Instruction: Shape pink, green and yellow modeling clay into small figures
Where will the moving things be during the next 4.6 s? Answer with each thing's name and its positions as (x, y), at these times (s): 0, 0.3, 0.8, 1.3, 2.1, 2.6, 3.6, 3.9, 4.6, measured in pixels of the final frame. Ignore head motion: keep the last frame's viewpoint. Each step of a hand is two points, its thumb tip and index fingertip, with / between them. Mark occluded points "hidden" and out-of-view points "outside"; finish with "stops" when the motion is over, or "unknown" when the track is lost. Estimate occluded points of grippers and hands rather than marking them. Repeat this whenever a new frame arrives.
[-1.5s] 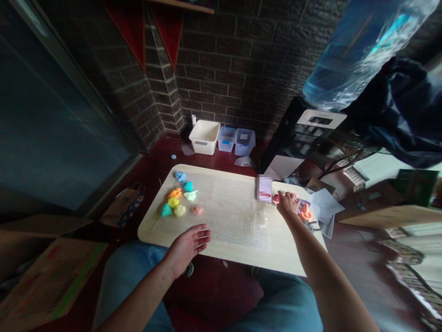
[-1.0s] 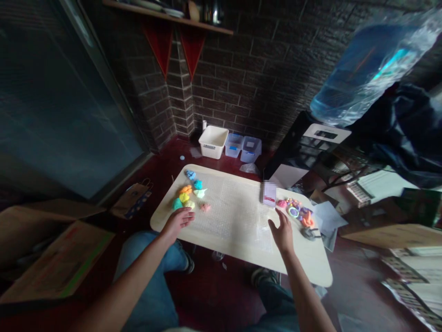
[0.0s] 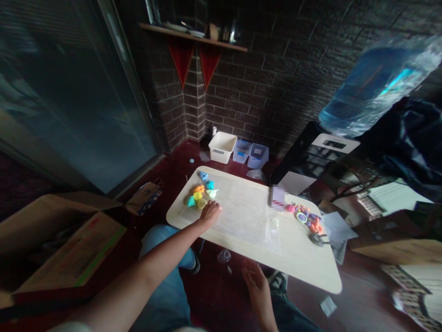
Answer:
pale pink modeling clay: (221, 211) (223, 213) (226, 218) (235, 235) (237, 243) (244, 259) (252, 257) (249, 259) (247, 273)
right hand: (243, 267)/(243, 262) (243, 268)/(243, 263) (241, 255)/(239, 252) (238, 237)/(235, 227) (237, 251)/(241, 233) (247, 263)/(242, 254) (263, 260)/(259, 256) (262, 259)/(259, 255) (255, 269)/(250, 270)

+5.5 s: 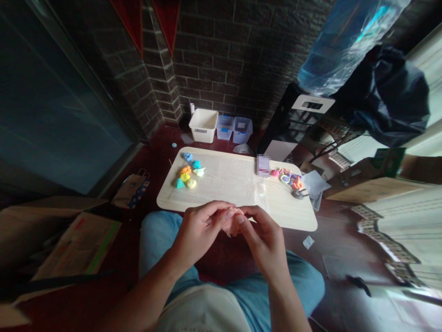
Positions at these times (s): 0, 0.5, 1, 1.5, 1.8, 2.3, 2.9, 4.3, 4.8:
pale pink modeling clay: (231, 220) (233, 221) (232, 217) (230, 213) (230, 213) (228, 226) (214, 222) (226, 216) (211, 216)
left hand: (230, 212)/(236, 210) (229, 215)/(234, 208) (229, 216)/(228, 218) (233, 217)/(237, 210) (232, 216)/(236, 214) (215, 194)/(239, 201) (224, 192)/(212, 211) (224, 194)/(236, 202) (213, 187)/(212, 211)
right hand: (237, 218)/(235, 215) (234, 215)/(233, 219) (231, 221)/(229, 220) (238, 216)/(235, 215) (236, 216)/(235, 222) (231, 218)/(229, 226) (255, 202)/(243, 208) (234, 204)/(223, 211) (261, 204)/(242, 209)

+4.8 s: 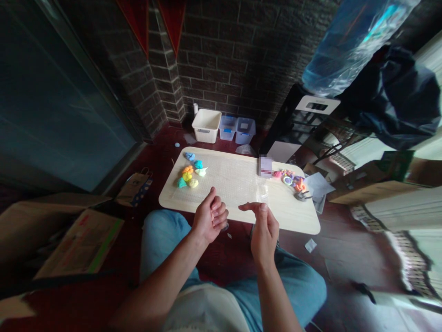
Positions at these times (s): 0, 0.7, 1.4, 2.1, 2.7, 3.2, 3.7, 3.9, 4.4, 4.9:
pale pink modeling clay: (213, 216) (231, 210) (242, 227) hidden hidden (235, 222) hidden hidden hidden hidden
left hand: (215, 187)/(213, 210) (217, 192)/(228, 184) (234, 204)/(244, 209) (216, 191)/(237, 178) (254, 211)/(249, 177) (224, 191)/(244, 179) (245, 211)/(255, 188) (239, 221)/(253, 189) (226, 188)/(259, 190) (238, 205)/(252, 201)
right hand: (263, 205)/(243, 209) (242, 202)/(239, 197) (253, 203)/(247, 228) (235, 219)/(240, 187) (267, 193)/(256, 177) (250, 201)/(248, 178) (260, 208)/(261, 178) (259, 190)/(257, 171) (253, 200)/(232, 174) (245, 214)/(217, 200)

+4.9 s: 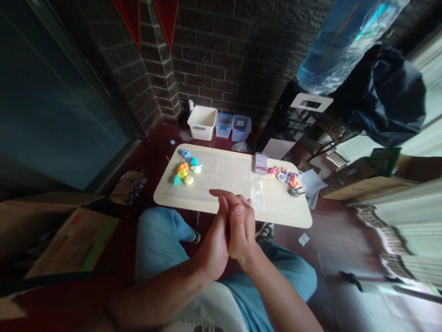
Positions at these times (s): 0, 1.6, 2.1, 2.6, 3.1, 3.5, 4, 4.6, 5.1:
pale pink modeling clay: hidden hidden hidden hidden (208, 224) (217, 220) (225, 216) (225, 214) (224, 220)
left hand: (231, 199)/(245, 195) (219, 193)/(236, 188) unknown
right hand: (236, 207)/(210, 194) (225, 211)/(211, 180) unknown

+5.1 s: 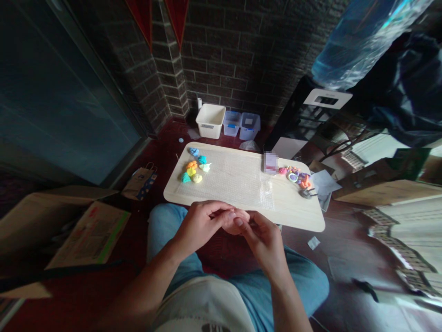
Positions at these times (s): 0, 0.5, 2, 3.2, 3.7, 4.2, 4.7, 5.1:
pale pink modeling clay: (235, 220) (233, 224) (238, 220) (238, 216) (239, 206) (241, 201) (245, 192) (245, 194)
left hand: (234, 213)/(237, 212) (233, 216)/(239, 212) (233, 212)/(240, 208) (235, 212)/(240, 202) (232, 203)/(235, 187) (239, 194)/(245, 191) (243, 187)/(247, 184) (242, 187)/(247, 185)
right hand: (237, 220)/(235, 217) (240, 220)/(234, 213) (241, 219)/(240, 212) (240, 212)/(238, 209) (245, 205)/(243, 200) (247, 195)/(242, 196) (249, 190)/(247, 196) (252, 191)/(246, 186)

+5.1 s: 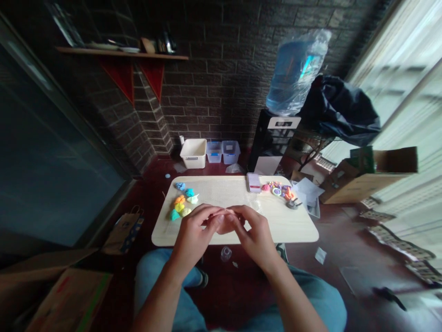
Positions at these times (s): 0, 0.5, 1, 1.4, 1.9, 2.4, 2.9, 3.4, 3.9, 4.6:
left hand: (222, 215)/(226, 212) (220, 215)/(220, 212) (223, 219)/(225, 218) (223, 218)/(222, 210) (220, 218)/(221, 217) (214, 213)/(213, 211) (218, 217)/(218, 224) (217, 219)/(217, 224) (215, 220)/(218, 211) (213, 219)/(215, 218)
right hand: (231, 217)/(225, 213) (228, 218)/(226, 214) (232, 222)/(228, 223) (232, 219)/(230, 223) (227, 222)/(225, 219) (222, 219)/(220, 219) (224, 219)/(222, 218) (225, 219)/(222, 216) (224, 222)/(221, 215) (224, 220)/(219, 220)

